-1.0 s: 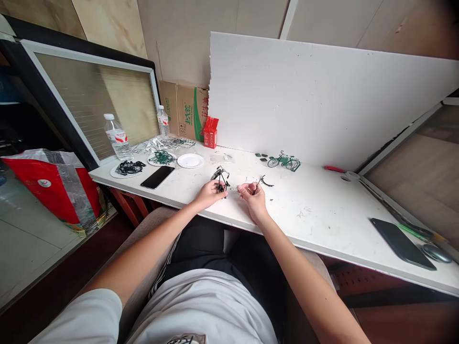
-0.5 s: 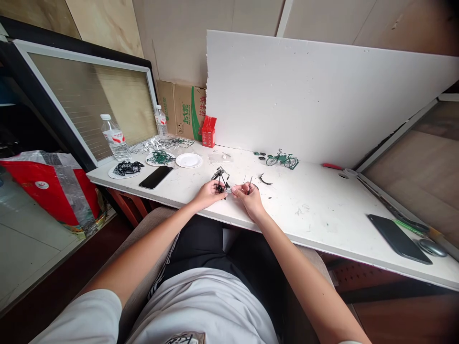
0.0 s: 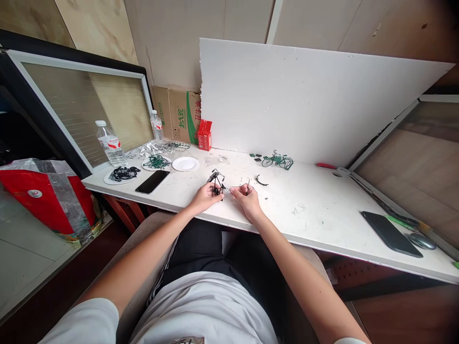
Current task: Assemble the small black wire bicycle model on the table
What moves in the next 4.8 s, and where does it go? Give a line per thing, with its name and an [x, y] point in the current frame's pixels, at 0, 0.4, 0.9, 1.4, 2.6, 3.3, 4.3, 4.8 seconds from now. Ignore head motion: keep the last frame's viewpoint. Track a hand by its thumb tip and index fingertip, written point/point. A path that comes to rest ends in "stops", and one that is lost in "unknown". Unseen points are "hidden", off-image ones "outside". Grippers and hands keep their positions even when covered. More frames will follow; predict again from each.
small red-handled screwdriver: [247, 189] [247, 190] [245, 191] [241, 192] [239, 193] [238, 194] stops
right hand: [233, 189]/[245, 192] [232, 189]/[246, 193] [232, 190]/[246, 193] [230, 192]/[244, 194] [228, 194]/[243, 197] [228, 194]/[240, 198] stops

